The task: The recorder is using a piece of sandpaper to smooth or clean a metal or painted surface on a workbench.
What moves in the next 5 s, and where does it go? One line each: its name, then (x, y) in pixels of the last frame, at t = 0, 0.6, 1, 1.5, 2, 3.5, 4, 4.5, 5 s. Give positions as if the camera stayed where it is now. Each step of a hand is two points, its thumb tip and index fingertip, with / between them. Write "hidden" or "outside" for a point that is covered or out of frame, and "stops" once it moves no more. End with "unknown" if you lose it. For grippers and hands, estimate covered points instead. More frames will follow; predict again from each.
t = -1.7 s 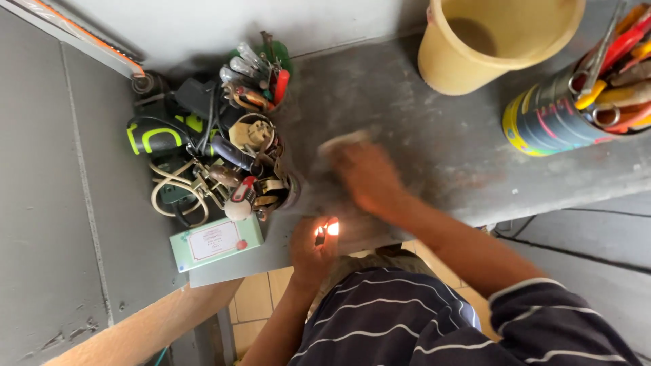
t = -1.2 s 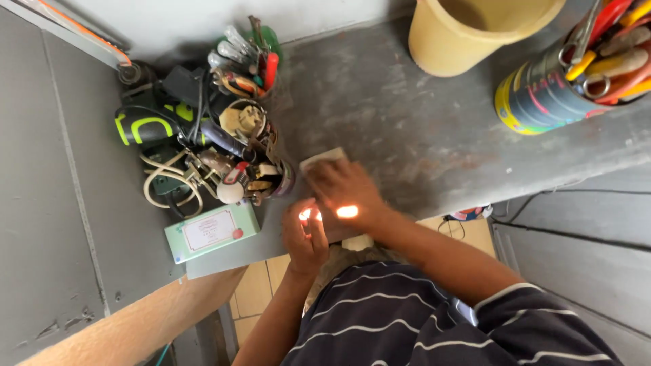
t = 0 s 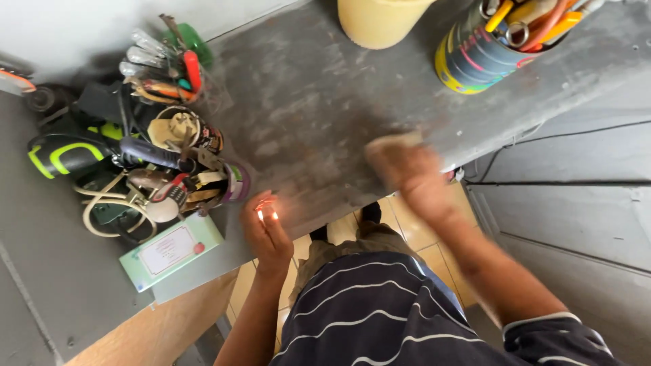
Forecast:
folded beige sanding cloth: (393, 150) (457, 144) (352, 182) (366, 166) (388, 173) (341, 155) (371, 169) (363, 163) (298, 112)
left hand: (267, 208)/(267, 192) (273, 205)/(273, 191) (273, 204)/(273, 191) (291, 196)/(287, 188) (360, 168)/(375, 161) (328, 157)/(323, 136) (366, 175)/(364, 156) (357, 174)/(341, 155) (297, 185)/(288, 175)
right hand: (408, 173)/(397, 155) (460, 167)/(462, 133) (372, 193)/(352, 167) (382, 179)/(360, 147) (410, 180)/(406, 150) (377, 196)/(367, 187) (369, 157)/(372, 110) (361, 183)/(340, 167) (309, 127)/(283, 95)

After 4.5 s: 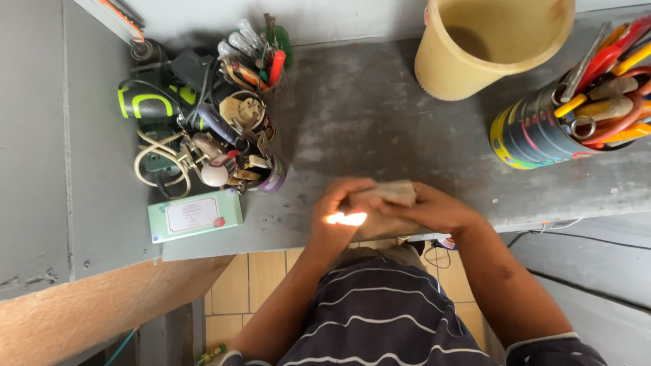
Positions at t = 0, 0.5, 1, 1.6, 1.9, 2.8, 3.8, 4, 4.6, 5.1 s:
folded beige sanding cloth: (390, 197) (346, 132) (303, 63) (308, 109) (321, 187) (477, 214) (453, 133) (375, 151) (370, 184) (359, 194)
left hand: (381, 205)/(373, 184) (322, 195)/(317, 184) (320, 196)/(312, 185) (299, 197)/(297, 188) (281, 200)/(288, 192) (285, 203)/(293, 196) (289, 201)/(297, 197) (291, 201)/(299, 196) (357, 190)/(352, 184) (356, 188)/(356, 186)
right hand: (381, 214)/(366, 193) (351, 148)/(338, 113) (311, 63)/(295, 46) (310, 124)/(294, 102) (336, 210)/(306, 181) (475, 241)/(469, 205) (448, 145)/(456, 115) (366, 171)/(372, 138) (382, 174)/(373, 165) (375, 224)/(367, 184)

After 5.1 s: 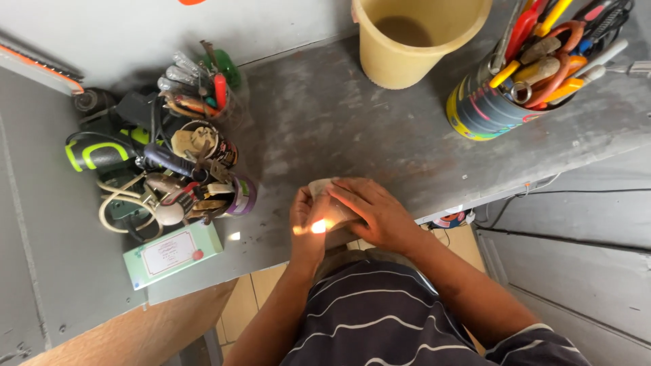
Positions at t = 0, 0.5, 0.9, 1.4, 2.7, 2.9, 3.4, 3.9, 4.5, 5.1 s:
folded beige sanding cloth: (328, 197) (435, 147) (330, 203) (412, 169) hidden hidden (539, 135) stops
colorful tin can full of hand tools: (503, 94) (503, 94) (503, 94) (503, 94) (508, 94) (503, 100) (415, 144) (285, 133) (266, 127) (264, 124)
left hand: (323, 192)/(324, 190) (327, 202)/(326, 200) (314, 204)/(312, 196) (324, 204)/(323, 200) (531, 131)/(493, 66) (522, 136)/(481, 84) (443, 175)/(394, 117) (318, 147)/(248, 130) (296, 137)/(235, 129) (325, 193)/(273, 175)
right hand: (350, 223)/(331, 186) (439, 168)/(439, 141) (345, 207)/(334, 185) (407, 167)/(426, 150) (508, 129)/(534, 73) (504, 134)/(529, 84) (424, 179)/(435, 126) (307, 157)/(304, 117) (292, 152)/(283, 93) (385, 131)/(398, 114)

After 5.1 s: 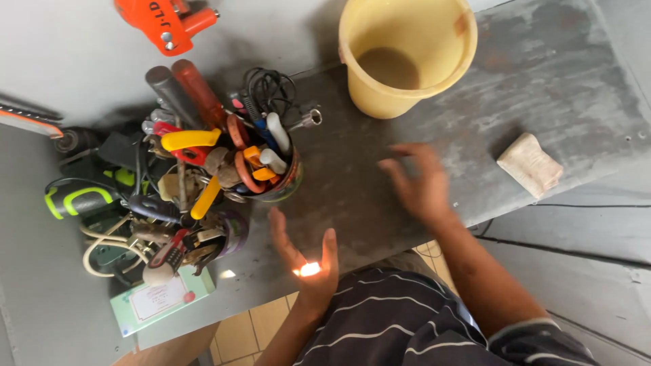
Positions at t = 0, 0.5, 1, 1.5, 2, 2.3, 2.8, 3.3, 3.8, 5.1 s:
folded beige sanding cloth: (530, 166) (536, 146) (445, 205) (473, 185) (470, 170) (559, 32) (449, 104) outside (497, 23) (606, 1)
left hand: (327, 232)/(274, 218) (376, 223)/(346, 197) (445, 203)/(440, 192) (453, 181)/(437, 157) (410, 145)/(401, 147) (361, 123)/(354, 129) (367, 118)/(358, 128) (370, 121)/(362, 131) (372, 118)/(360, 127) (365, 124)/(356, 132)
right hand: (385, 165)/(397, 148) (538, 156)/(545, 148) (470, 182)/(471, 162) (481, 188)/(471, 172) (484, 161)/(469, 156) (556, 48)/(570, 18) (463, 117)/(454, 87) outside (511, 38)/(524, 12) (607, 5)/outside

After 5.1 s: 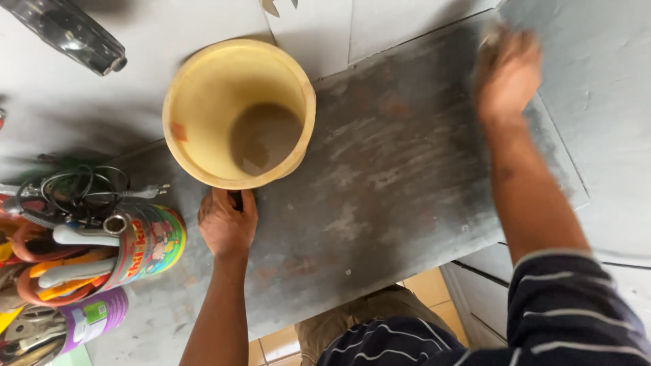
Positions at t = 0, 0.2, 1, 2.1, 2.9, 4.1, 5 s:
folded beige sanding cloth: (490, 46) (496, 34) (547, 148) (434, 249) (397, 253) (206, 330) (264, 266)
left hand: (244, 187)/(234, 196) (247, 188)/(235, 196) (250, 199)/(242, 201) (271, 301)/(263, 292) (196, 332)/(189, 328) (122, 359)/(116, 353) (123, 356)/(115, 348)
right hand: (488, 52)/(500, 29) (507, 42)/(510, 16) (546, 169)/(560, 154) (436, 270)/(427, 243) (397, 268)/(400, 243) (229, 358)/(204, 362) (289, 292)/(251, 290)

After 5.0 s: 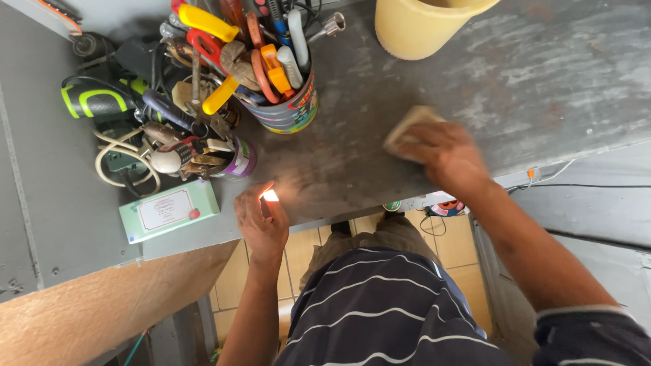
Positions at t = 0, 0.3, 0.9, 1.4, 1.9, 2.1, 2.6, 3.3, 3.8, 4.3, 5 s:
folded beige sanding cloth: (411, 132) (372, 180) (461, 157) (645, 124) (572, 103) (499, 107) (444, 124) (448, 124) (448, 126) (467, 128) (611, 69)
yellow plastic bucket: (425, 23) (425, 23) (425, 23) (425, 23) (425, 23) (425, 23) (425, 23) outside outside outside outside
left hand: (270, 194)/(268, 183) (272, 190)/(273, 180) (308, 178)/(309, 172) (376, 163)/(381, 158) (372, 161)/(375, 155) (373, 161)/(375, 156) (422, 49)/(406, 54) (411, 23)/(400, 38) (385, 34)/(376, 46) (392, 60)/(391, 70) (408, 96)/(392, 100)
right hand: (429, 162)/(395, 153) (375, 199)/(372, 175) (451, 151)/(478, 136) outside (564, 119)/(579, 92) (495, 126)/(505, 99) (439, 132)/(445, 114) (443, 130)/(451, 115) (442, 134)/(450, 116) (482, 113)/(468, 110) (627, 67)/(634, 50)

